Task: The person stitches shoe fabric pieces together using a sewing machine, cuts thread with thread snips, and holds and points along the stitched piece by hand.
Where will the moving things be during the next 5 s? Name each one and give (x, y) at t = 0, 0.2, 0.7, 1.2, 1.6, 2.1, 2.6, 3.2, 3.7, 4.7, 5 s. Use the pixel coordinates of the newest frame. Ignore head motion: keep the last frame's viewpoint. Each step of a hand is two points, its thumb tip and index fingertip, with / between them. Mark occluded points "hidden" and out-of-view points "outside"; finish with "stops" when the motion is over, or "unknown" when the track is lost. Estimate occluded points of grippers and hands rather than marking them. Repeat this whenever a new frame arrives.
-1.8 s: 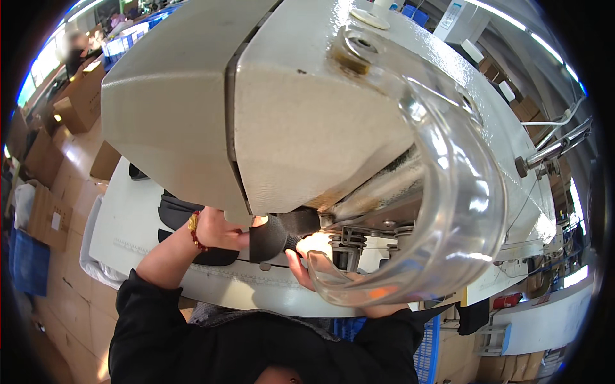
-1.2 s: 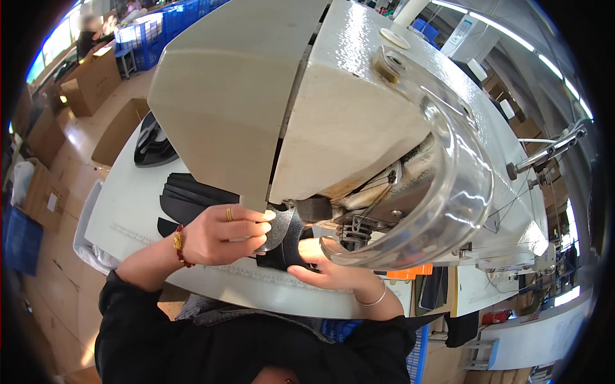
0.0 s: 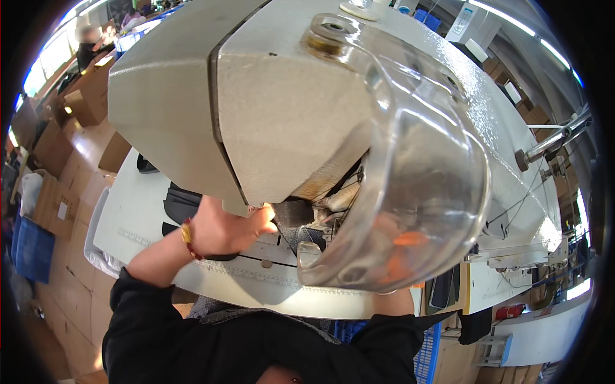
black shoe upper with attached curved strip: (296, 234) (292, 230) (267, 206) (239, 179) (217, 157) (164, 141) hidden hidden hidden hidden hidden
black mesh shoe upper: hidden hidden hidden hidden hidden hidden (360, 342) (388, 340) (318, 273) (274, 248) (293, 250)
curved black fabric strip: (197, 244) (197, 244) (197, 244) (197, 244) (197, 244) (197, 244) (197, 244) (210, 246) (223, 228) (279, 224) (277, 224)
left hand: (267, 221)/(264, 210) (266, 209)/(266, 191) (269, 210)/(268, 194) (264, 202)/(269, 187) (218, 166)/(210, 150) (163, 161)/(160, 154) (154, 137)/(154, 121) (217, 256)/(222, 236) (228, 240)/(242, 219) (263, 241)/(269, 226) (266, 237)/(273, 220)
right hand: (327, 241)/(334, 230) (323, 236)/(322, 230) (326, 240)/(319, 229) (319, 240)/(312, 228) (373, 247)/(357, 232) (445, 307)/(443, 301) (371, 347)/(381, 348) (403, 345)/(411, 346) (362, 278)/(357, 256) (288, 259)/(278, 245) (323, 253)/(315, 235)

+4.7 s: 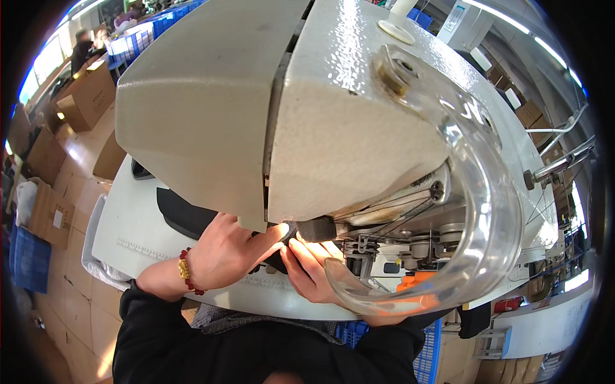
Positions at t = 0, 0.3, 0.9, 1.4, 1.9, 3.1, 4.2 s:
black mesh shoe upper: (281, 255) (300, 256) (294, 249) (282, 253) (275, 255) (299, 253) (301, 254)
curved black fabric strip: (286, 232) (286, 233) (292, 228) (291, 228) (281, 232) (259, 266) (265, 273)
left hand: (269, 249)/(275, 234) (273, 245)/(280, 229) (276, 240)/(281, 227) (256, 246)/(276, 234) (247, 263)/(270, 240) (243, 248)/(276, 236) (262, 256)/(279, 242)
right hand: (294, 265)/(285, 252) (329, 258)/(321, 240) (303, 261)/(298, 242) (305, 256)/(299, 246) (300, 254)/(296, 235) (290, 260)/(293, 255) (291, 271)/(292, 270)

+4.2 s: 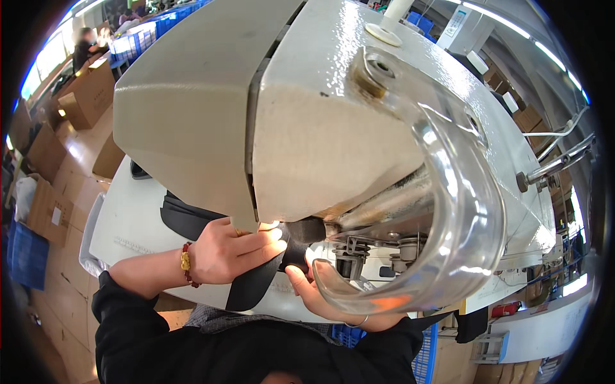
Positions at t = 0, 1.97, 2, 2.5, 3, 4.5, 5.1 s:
black mesh shoe upper: (296, 255) (286, 266) (286, 265) (290, 257) (303, 246) (238, 194) hidden
curved black fabric strip: (259, 274) (275, 242) (275, 241) hidden hidden (242, 198) hidden
left hand: (258, 257)/(274, 244) (257, 257)/(257, 253) (258, 256)/(257, 251) (267, 237)/(264, 228) (271, 235)/(267, 220) (243, 182)/(249, 155) (159, 166)/(157, 159)
right hand: (286, 273)/(287, 271) (296, 284)/(316, 275) (297, 283)/(316, 274) (311, 283)/(320, 268) (331, 263)/(331, 246) (343, 251)/(337, 237) (439, 303)/(436, 296)

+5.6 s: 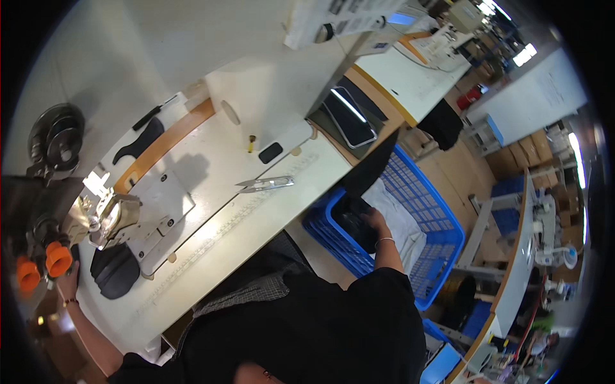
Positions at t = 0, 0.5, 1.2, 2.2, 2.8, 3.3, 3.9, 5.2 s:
black mesh shoe upper: (356, 219) (352, 202) (352, 173) (140, 252) (144, 246) (154, 232) (136, 252) (152, 240)
curved black fabric strip: hidden (127, 279) (129, 275) (130, 228) (133, 228) (134, 225) (132, 228) (128, 235)
left hand: (75, 263)/(66, 263) (100, 279)/(80, 265) (143, 273)/(129, 259) (134, 259)/(118, 244) (136, 256)/(119, 240) (137, 247)/(120, 234) (122, 264)/(114, 252) (133, 244)/(120, 236)
right hand: (360, 214)/(368, 208) (349, 205)/(354, 197) (373, 158)/(372, 139) (160, 244)/(142, 248) (170, 230)/(144, 238) (181, 198)/(154, 196) (166, 228)/(146, 232) (152, 244)/(148, 236)

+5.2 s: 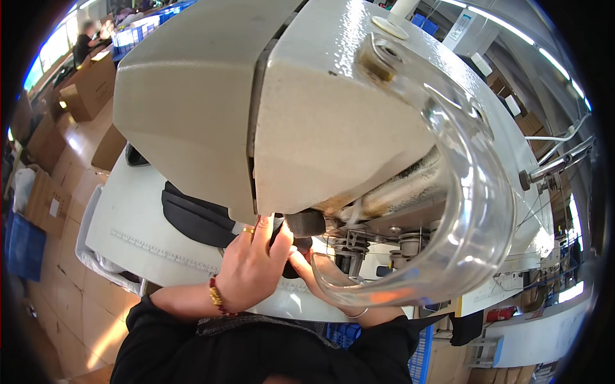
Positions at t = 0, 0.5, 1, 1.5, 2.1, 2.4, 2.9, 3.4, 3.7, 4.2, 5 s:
black mesh shoe upper: (296, 257) (289, 251) (295, 253) (295, 251) (288, 248) (285, 247) (289, 247) (282, 261) (284, 257) (300, 248) hidden
curved black fabric strip: (278, 230) (248, 267) (256, 269) (256, 266) (259, 252) (261, 245) (266, 238) (273, 237) (273, 229) hidden hidden
left hand: (284, 245)/(285, 230) (250, 257)/(271, 250) (255, 263)/(269, 256) (254, 246)/(273, 235) (249, 243)/(265, 230) (252, 232)/(259, 226) (257, 242)/(257, 220) (264, 254)/(257, 242) (263, 238)/(253, 230) (268, 226)/(266, 217) (275, 219)/(273, 193)
right hand: (287, 256)/(281, 243) (277, 264)/(292, 261) (275, 276)/(278, 268) (282, 261)/(285, 267) (290, 257)/(308, 268) (284, 269)/(302, 265) (286, 286)/(297, 264) (297, 283)/(298, 254) (296, 278)/(296, 250) (321, 260)/(325, 234) (311, 247)/(303, 238)

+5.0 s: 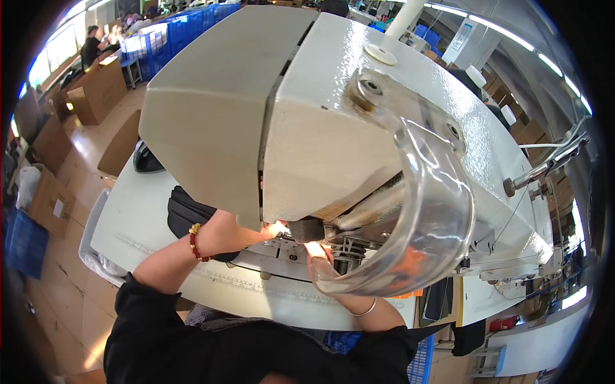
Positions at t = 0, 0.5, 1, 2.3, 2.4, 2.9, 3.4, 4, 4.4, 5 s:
black mesh shoe upper: hidden hidden (242, 186) (153, 134) (150, 134) (256, 90) hidden hidden hidden hidden
pile of stitched black shoe uppers: (147, 159) (147, 159) (147, 159) (148, 138) (146, 137) (242, 92) (277, 112) hidden hidden hidden
black mesh shoe upper: hidden hidden hidden hidden hidden hidden hidden (367, 354) (353, 353) (354, 355)
curved black fabric strip: hidden hidden hidden (197, 241) (197, 241) (197, 241) (202, 240) (207, 238) (200, 208) (200, 211)
left hand: (279, 228)/(278, 203) (275, 224)/(281, 208) (247, 188)/(248, 161) (165, 172)/(156, 144) (159, 168)/(153, 144) (241, 124)/(246, 103) (287, 115)/(290, 98) (213, 258)/(229, 227) (199, 236)/(216, 218) (195, 215)/(204, 193)
right hand: (313, 256)/(306, 248) (334, 246)/(325, 234) (347, 252)/(329, 236) (401, 279)/(406, 276) (399, 277)/(403, 274) (401, 282)/(405, 279) (397, 286)/(401, 284) (366, 340)/(370, 340) (353, 357)/(366, 357) (382, 354)/(383, 353)

